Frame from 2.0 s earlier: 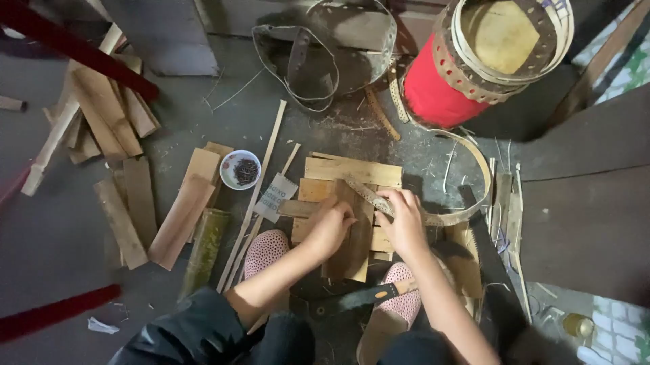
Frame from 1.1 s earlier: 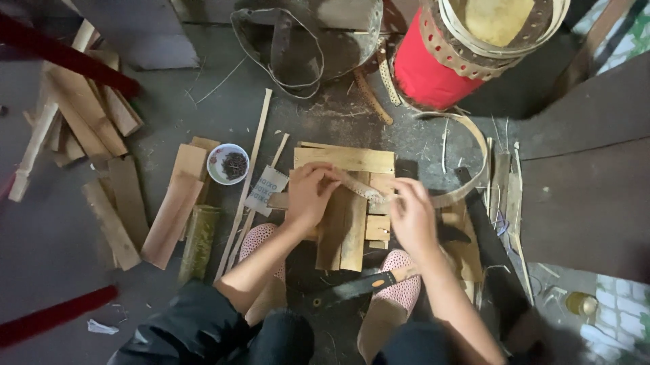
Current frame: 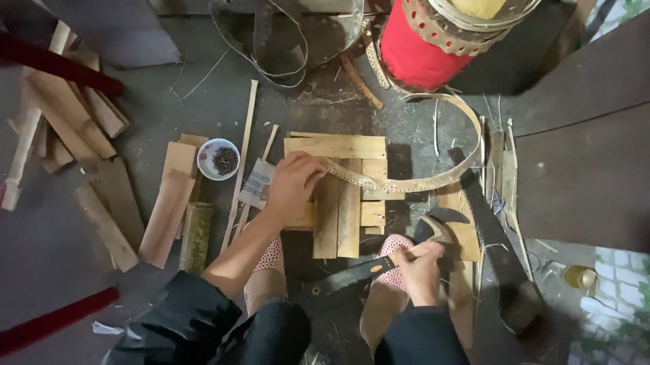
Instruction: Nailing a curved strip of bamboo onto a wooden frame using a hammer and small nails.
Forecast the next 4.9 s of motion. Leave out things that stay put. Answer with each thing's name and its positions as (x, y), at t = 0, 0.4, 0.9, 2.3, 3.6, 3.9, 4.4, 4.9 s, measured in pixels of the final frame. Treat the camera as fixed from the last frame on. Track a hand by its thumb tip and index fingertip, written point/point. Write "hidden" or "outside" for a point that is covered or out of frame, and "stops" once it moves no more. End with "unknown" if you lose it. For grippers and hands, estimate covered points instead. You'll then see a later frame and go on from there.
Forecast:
curved perforated bamboo strip: (447, 178) (441, 181) (441, 180) (429, 150) (420, 136) stops
claw hammer: (394, 261) (404, 272) (431, 264) (440, 177) (440, 155) stops
left hand: (321, 175)/(323, 170) (318, 182)/(321, 177) (327, 184)/(327, 180) (308, 162)/(312, 161) (310, 163)/(308, 160) (305, 162)/(305, 160) (310, 165)/(310, 161) (313, 166)/(313, 163)
right hand: (397, 249)/(421, 250) (412, 255)/(435, 256) (430, 240)/(432, 241) (429, 155)/(443, 155) (424, 139)/(439, 137) stops

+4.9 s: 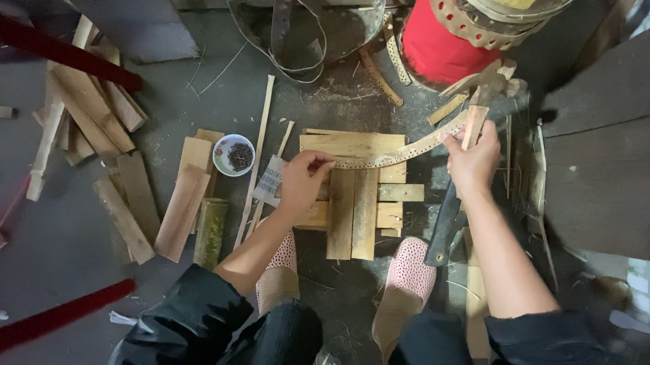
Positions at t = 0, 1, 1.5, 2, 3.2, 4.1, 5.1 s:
curved perforated bamboo strip: (445, 133) (453, 134) (459, 132) (460, 132) (464, 135) (465, 135) (469, 167)
claw hammer: (465, 155) (473, 179) (388, 222) (379, 224) (376, 223) stops
right hand: (448, 137)/(464, 133) (462, 148)/(472, 148) (395, 195)/(383, 196) (366, 203)/(378, 193) (366, 196)/(375, 179) (363, 198)/(372, 189) (361, 195)/(372, 186)

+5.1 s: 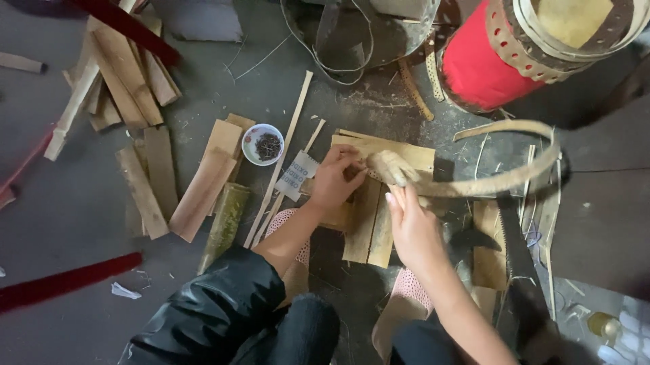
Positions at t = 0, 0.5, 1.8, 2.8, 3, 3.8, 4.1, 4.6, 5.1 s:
curved perforated bamboo strip: (492, 186) (481, 221) (477, 223) (477, 223) (477, 223) (477, 223) (477, 220) (482, 211) (511, 186)
claw hammer: (410, 223) (412, 222) (444, 219) (501, 294) (499, 297) (520, 294) stops
left hand: (363, 169)/(362, 166) (364, 173)/(362, 170) (366, 213)/(364, 202) (389, 255)/(398, 220) (390, 259)/(402, 220) (387, 278)/(403, 221) (386, 274)/(402, 220) (385, 269)/(402, 218) (388, 265)/(402, 217)
right hand: (389, 198)/(398, 190) (390, 195)/(397, 190) (412, 197)/(431, 190) (476, 267)/(489, 274) (471, 276)/(483, 283) (531, 178)/(530, 189) (513, 177)/(518, 184) (512, 182)/(510, 186) (555, 165)/(588, 152)

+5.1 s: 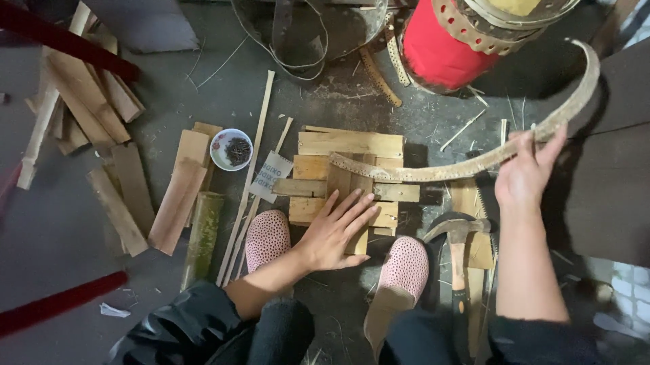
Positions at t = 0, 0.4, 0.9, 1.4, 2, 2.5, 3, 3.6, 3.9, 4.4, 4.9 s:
curved perforated bamboo strip: (477, 163) (471, 137) (447, 157) (450, 147) (450, 143) (452, 142) (457, 136) (449, 137) stops
left hand: (368, 256)/(376, 206) (367, 254)/(377, 206) (365, 258)/(378, 207) (365, 259)/(378, 209) (363, 262)/(382, 211) (356, 259)/(381, 211) (354, 258)/(380, 209) (367, 256)/(372, 206) (325, 197)/(322, 176) (235, 150)/(233, 147) (237, 147)/(231, 149)
right hand: (525, 137)/(558, 120) (516, 104)/(551, 85) (468, 142)/(473, 149) (440, 157)/(467, 153) (385, 167)/(397, 151) (385, 168)/(395, 152) (383, 168)/(411, 148) (377, 180)/(370, 162) (371, 187)/(355, 168) stops

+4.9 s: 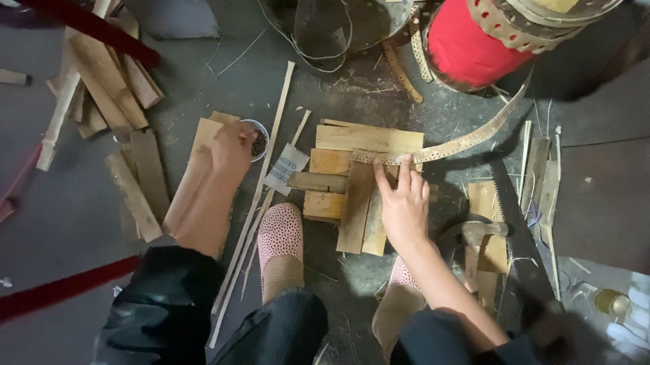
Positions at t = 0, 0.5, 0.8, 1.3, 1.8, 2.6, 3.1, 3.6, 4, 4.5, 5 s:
left hand: (256, 138)/(249, 139) (263, 126)/(266, 123) (290, 138)/(296, 132) (318, 151)/(321, 137) (241, 140)/(243, 140) (253, 142)/(250, 138) (276, 131)/(280, 124) (381, 161)/(381, 154) (390, 159)/(387, 154) (394, 159)/(395, 156) (390, 157)/(396, 155)
right hand: (391, 185)/(374, 164) (391, 187)/(374, 162) (389, 186)/(375, 162) (389, 185)/(375, 162) (391, 185)/(377, 161) (392, 187)/(377, 162) (391, 187)/(377, 163) (406, 187)/(404, 159) (407, 184)/(406, 154) (410, 177)/(407, 162) (409, 177)/(405, 164)

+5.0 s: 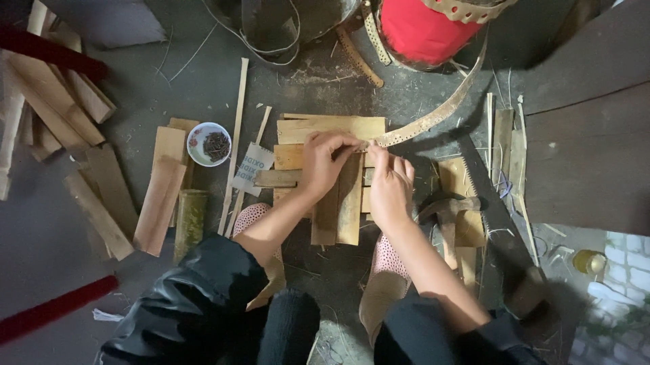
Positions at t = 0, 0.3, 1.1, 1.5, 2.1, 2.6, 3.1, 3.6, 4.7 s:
claw hammer: (450, 263) (450, 263) (450, 263) (455, 258) (423, 224) (401, 206) stops
left hand: (355, 145)/(360, 142) (356, 149)/(361, 145) (360, 150)/(350, 144) (357, 151)/(351, 133) (358, 153)/(351, 130) (358, 155)/(351, 122) (358, 156)/(353, 122) (356, 160)/(351, 123) (357, 161)/(349, 125)
right hand: (376, 163)/(372, 151) (373, 164)/(372, 153) (446, 208)/(466, 202) (443, 243)/(457, 240) (413, 195)/(414, 203) (393, 181)/(405, 181) (389, 183)/(402, 180) stops

